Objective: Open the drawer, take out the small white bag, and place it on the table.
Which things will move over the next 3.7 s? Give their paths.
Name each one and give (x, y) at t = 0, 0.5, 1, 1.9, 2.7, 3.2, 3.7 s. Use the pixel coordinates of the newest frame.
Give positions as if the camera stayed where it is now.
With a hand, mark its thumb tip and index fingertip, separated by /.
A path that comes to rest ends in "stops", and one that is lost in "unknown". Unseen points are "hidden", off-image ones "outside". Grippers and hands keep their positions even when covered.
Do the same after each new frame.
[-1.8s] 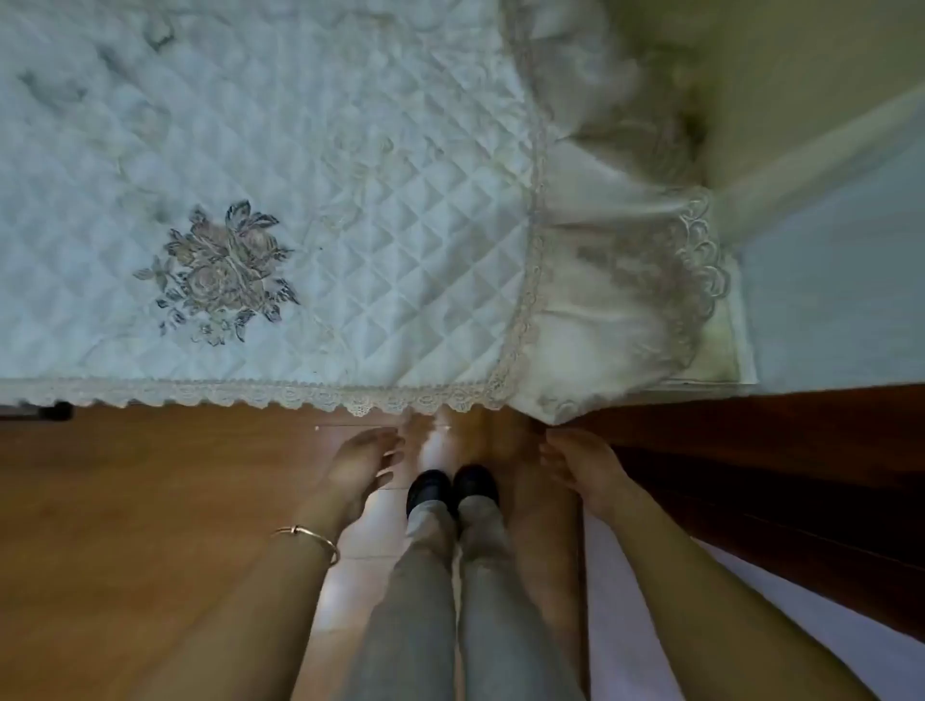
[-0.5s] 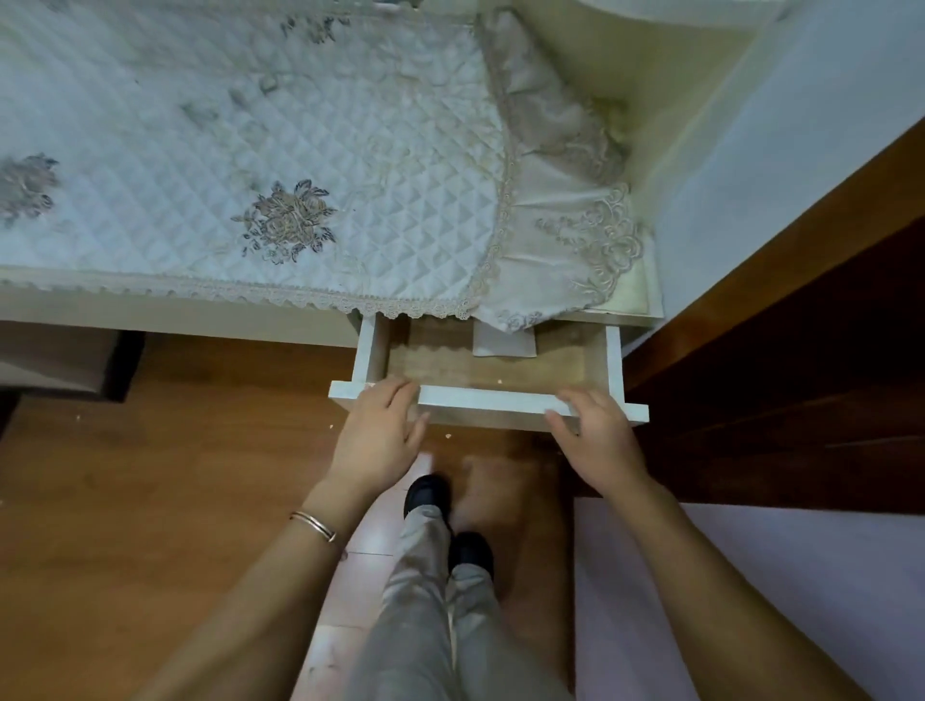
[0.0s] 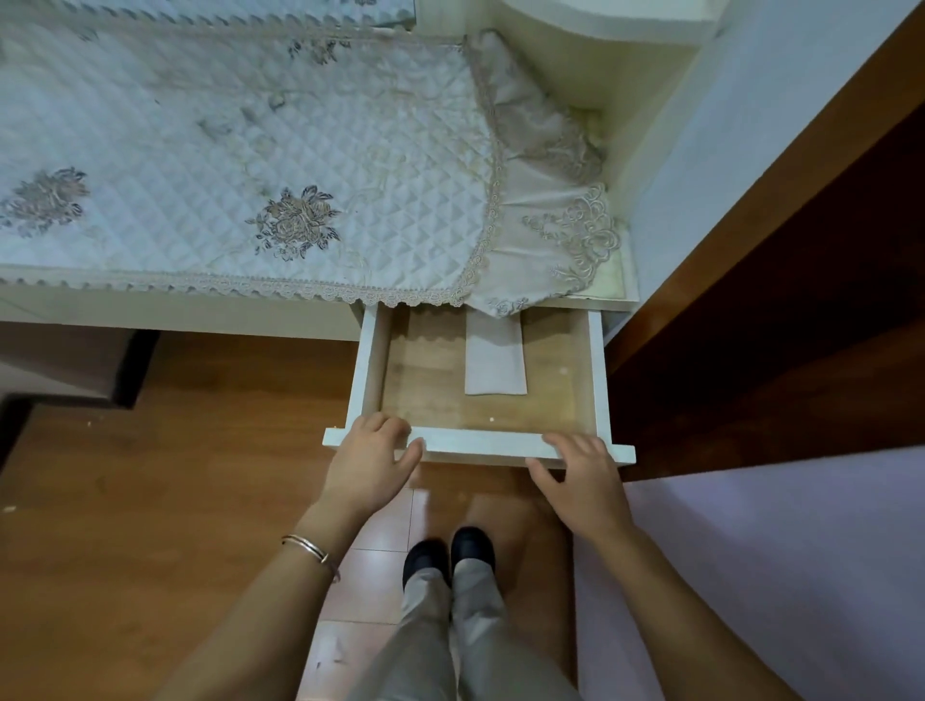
small white drawer with wooden bottom: (480, 387) (480, 415) (469, 412) (469, 412) (469, 412) (481, 415) (484, 354)
small white snap pouch: (496, 351) (496, 351) (486, 370) (433, 278) (415, 181) stops
left hand: (418, 432)/(408, 428) (404, 480)/(394, 509) (377, 386)/(379, 365) (376, 382)/(367, 357) (377, 377)/(365, 344) (406, 502)/(393, 435) (419, 366)/(389, 310)
right hand: (531, 455)/(541, 432) (543, 495)/(541, 503) (490, 403)/(518, 387) (453, 309)/(464, 293) (482, 337)/(495, 317) (515, 539)/(515, 512) (507, 401)/(544, 311)

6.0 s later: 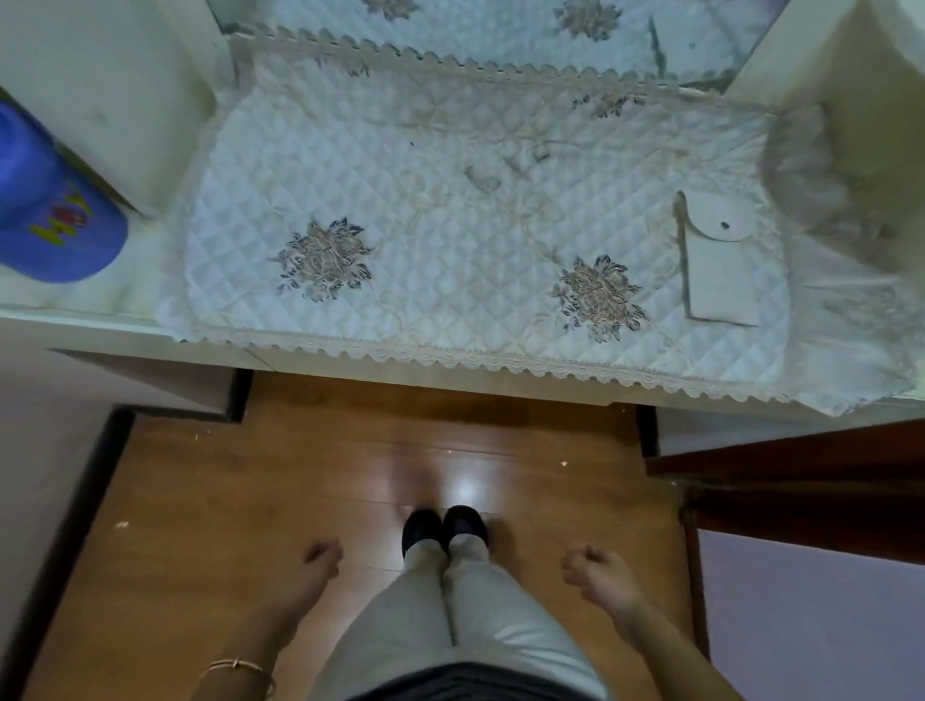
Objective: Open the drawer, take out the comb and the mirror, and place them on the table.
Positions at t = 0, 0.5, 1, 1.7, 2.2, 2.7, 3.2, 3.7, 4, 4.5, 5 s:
wide white drawer: (441, 379) hidden hidden (439, 420) (441, 429) (435, 480) stops
white comb: hidden hidden hidden (392, 380) (392, 380) (392, 380) (392, 380) (384, 458) (386, 449) (379, 287) (425, 257)
yellow hand mirror: hidden hidden hidden (494, 386) (494, 386) (494, 386) (494, 386) (493, 459) (483, 448) (514, 279) (516, 240)
left hand: (340, 541)/(347, 546) (319, 477)/(324, 478) (335, 387)/(343, 378) (284, 490)/(284, 474) (339, 496)/(330, 458) (307, 579)/(298, 603) (340, 512)/(343, 504) (390, 489)/(359, 470) (372, 476)/(374, 473) (370, 304)/(367, 293) (420, 257)/(409, 250)
right hand: (569, 558)/(564, 554) (499, 499)/(492, 503) (464, 401)/(464, 386) (464, 506)/(462, 494) (489, 510)/(507, 477) (494, 614)/(494, 616) (491, 546)/(498, 537) (474, 515)/(502, 507) (465, 512)/(467, 508) (500, 358)/(503, 346) (513, 279)/(513, 275)

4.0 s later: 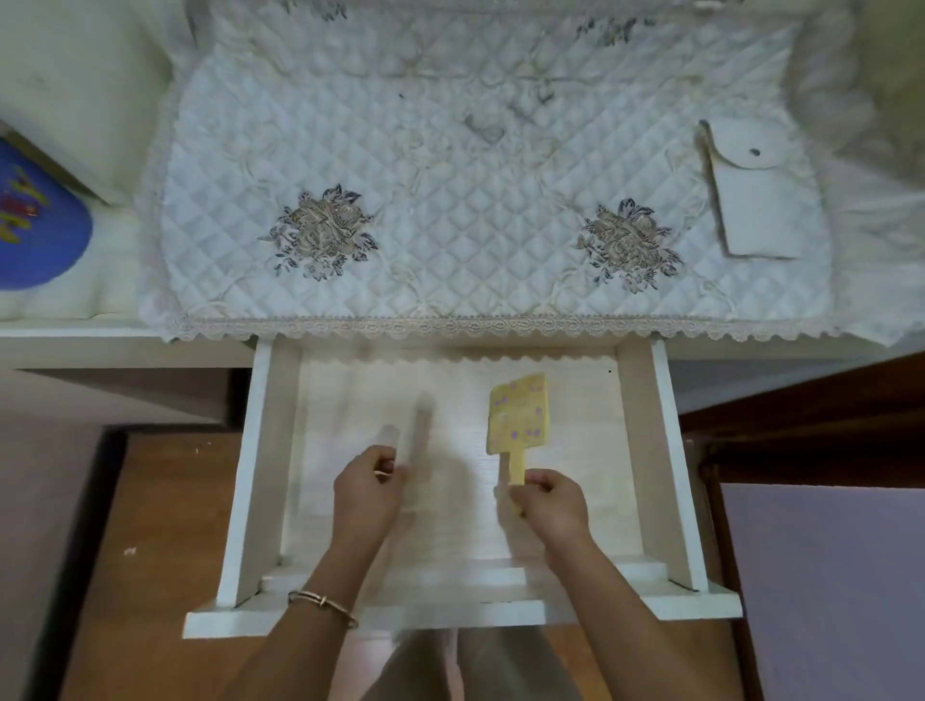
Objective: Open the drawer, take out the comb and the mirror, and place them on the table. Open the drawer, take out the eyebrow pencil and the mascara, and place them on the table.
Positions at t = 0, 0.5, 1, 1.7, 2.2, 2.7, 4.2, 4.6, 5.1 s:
wide white drawer: (460, 480) (460, 480) (460, 480) (465, 462) (464, 456) (464, 399) (449, 349) stops
white comb: (415, 434) (392, 251) (433, 218) stops
yellow hand mirror: (517, 422) (542, 228) (531, 193) stops
left hand: (403, 465)/(406, 461) (387, 269)/(382, 257) (429, 217)/(415, 212) (350, 585)/(348, 585) (352, 619)/(356, 579) (352, 455)/(330, 388) unknown
right hand: (508, 491)/(510, 488) (541, 315)/(543, 301) (536, 231)/(535, 227) (548, 572)/(554, 549) (552, 624)/(562, 605) (542, 461)/(566, 384) (311, 659)/(333, 636) (267, 682)/(290, 669) (197, 499)/(221, 495)

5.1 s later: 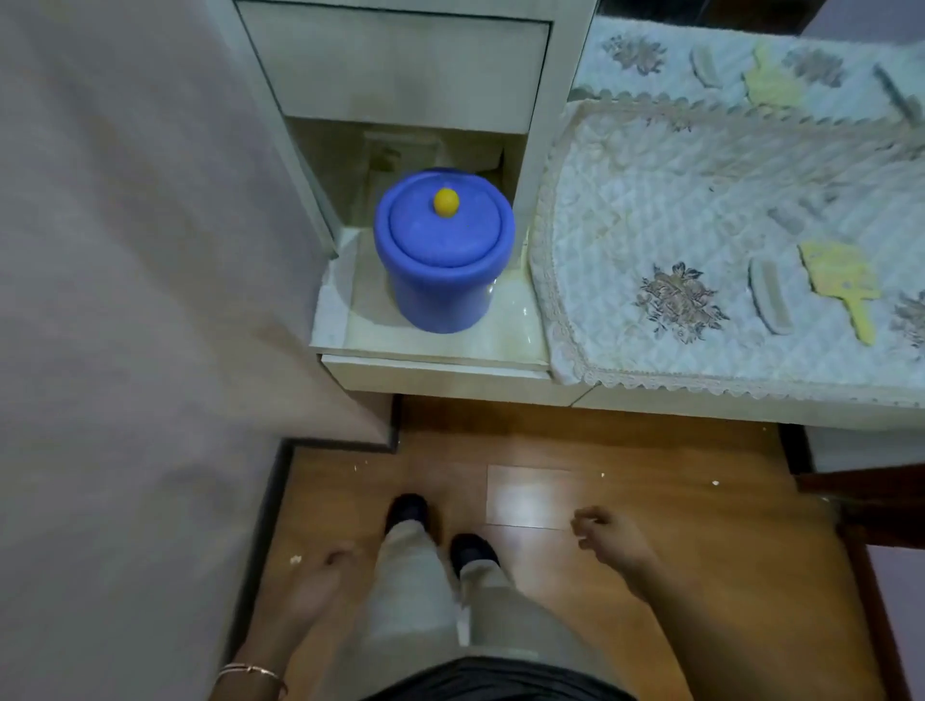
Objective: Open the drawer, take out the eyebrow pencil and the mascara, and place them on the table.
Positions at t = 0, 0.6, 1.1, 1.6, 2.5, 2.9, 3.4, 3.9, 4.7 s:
small white drawer with wooden bottom: (451, 382) (451, 382) (436, 383) (452, 423) (444, 474) (432, 489) (448, 448) stops
thin silver eyebrow pencil: hidden hidden hidden (421, 424) (421, 424) (421, 424) (421, 424) (449, 447) (635, 285)
black mascara tube: hidden hidden hidden (487, 422) (487, 422) (487, 422) (487, 422) (485, 454) (698, 298)
left hand: (364, 679)/(372, 680) (389, 412)/(392, 407) (390, 401)/(394, 395) (351, 494)/(362, 487) (377, 542)/(381, 519) (361, 533)/(351, 561) (423, 487)/(417, 492) (442, 461)/(435, 459) (639, 277)/(630, 268)
right hand: (577, 523)/(576, 521) (499, 431)/(493, 435) (510, 410)/(514, 401) (511, 506)/(507, 502) (517, 568)/(530, 531) (519, 570)/(530, 572) (497, 493)/(503, 492) (480, 451)/(489, 442) (710, 284)/(712, 279)

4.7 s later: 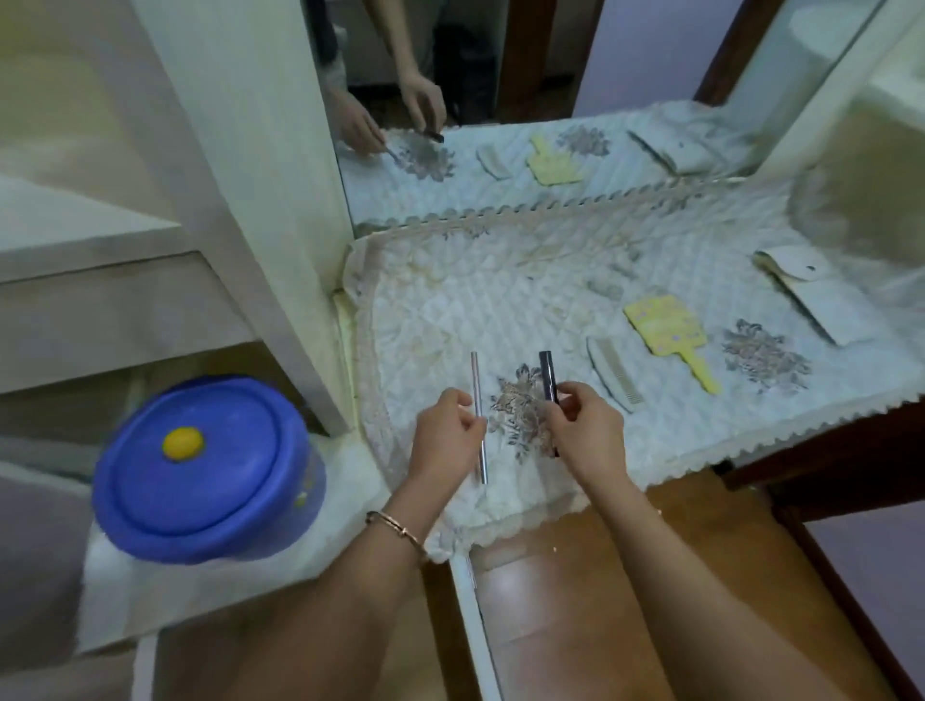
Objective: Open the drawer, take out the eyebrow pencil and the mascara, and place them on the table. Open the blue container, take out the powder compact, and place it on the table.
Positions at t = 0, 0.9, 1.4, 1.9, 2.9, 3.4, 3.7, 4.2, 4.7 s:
small white drawer with wooden bottom: (311, 650) (311, 650) outside (318, 602) (259, 615) stops
blue lid with yellow knob: (195, 460) (195, 460) (195, 460) (195, 460) (195, 460) (193, 452) (275, 440) (362, 431) (218, 454)
round white powder compact: hidden hidden hidden hidden hidden hidden (185, 469) (248, 454) outside
left hand: (479, 410)/(469, 398) outside outside (231, 629)/(194, 602) (129, 570)/(99, 472) (99, 567)/(119, 449) (169, 495)/(165, 427) (245, 471)/(256, 431) outside
right hand: (549, 396)/(552, 386) outside outside (411, 608)/(393, 516) (156, 470)/(201, 420) (155, 452)/(194, 426) (257, 436)/(267, 409) (363, 420)/(341, 416) (192, 447)/(212, 432)

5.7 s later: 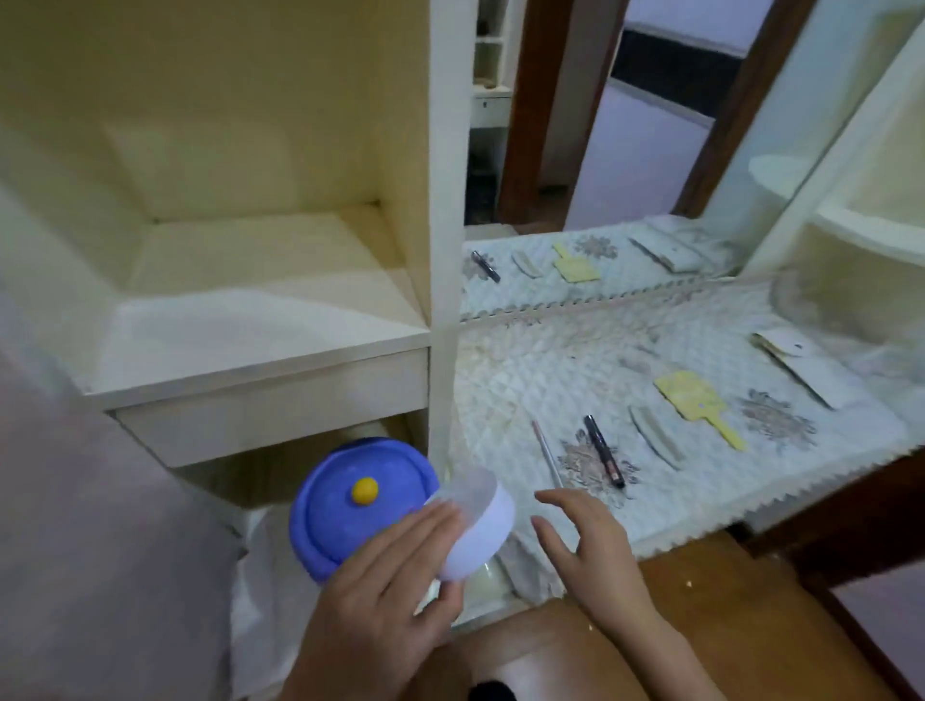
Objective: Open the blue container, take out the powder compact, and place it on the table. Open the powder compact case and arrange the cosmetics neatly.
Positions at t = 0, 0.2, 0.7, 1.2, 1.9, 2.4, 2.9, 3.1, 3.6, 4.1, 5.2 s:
thin silver eyebrow pencil: (548, 455) (548, 455) (548, 455) (548, 455) (548, 455) (548, 455) (554, 461) (556, 463) (562, 468) (611, 453) (640, 394)
round white powder compact: (471, 523) (549, 522) (530, 474) (534, 479) (616, 398) (637, 429) (588, 454) (566, 447) (530, 476) (572, 463) (607, 402)
left hand: (451, 549)/(462, 502) (537, 532)/(547, 510) (547, 481)/(536, 490) (566, 494)/(507, 463) (649, 419)/(582, 379) (676, 460)/(615, 412) (615, 473)/(559, 437) (599, 460)/(538, 430) (567, 495)/(495, 464) (605, 487)/(552, 465) (640, 414)/(649, 409)
right hand: (529, 515)/(528, 490) (613, 541)/(609, 517) (686, 470)/(672, 460) (633, 467)/(616, 454) (626, 403)/(588, 375) (622, 352)/(610, 398) (570, 377)/(572, 411) (559, 374)/(555, 401) (550, 453)/(552, 445) (598, 432)/(602, 430) (633, 367)/(637, 372)

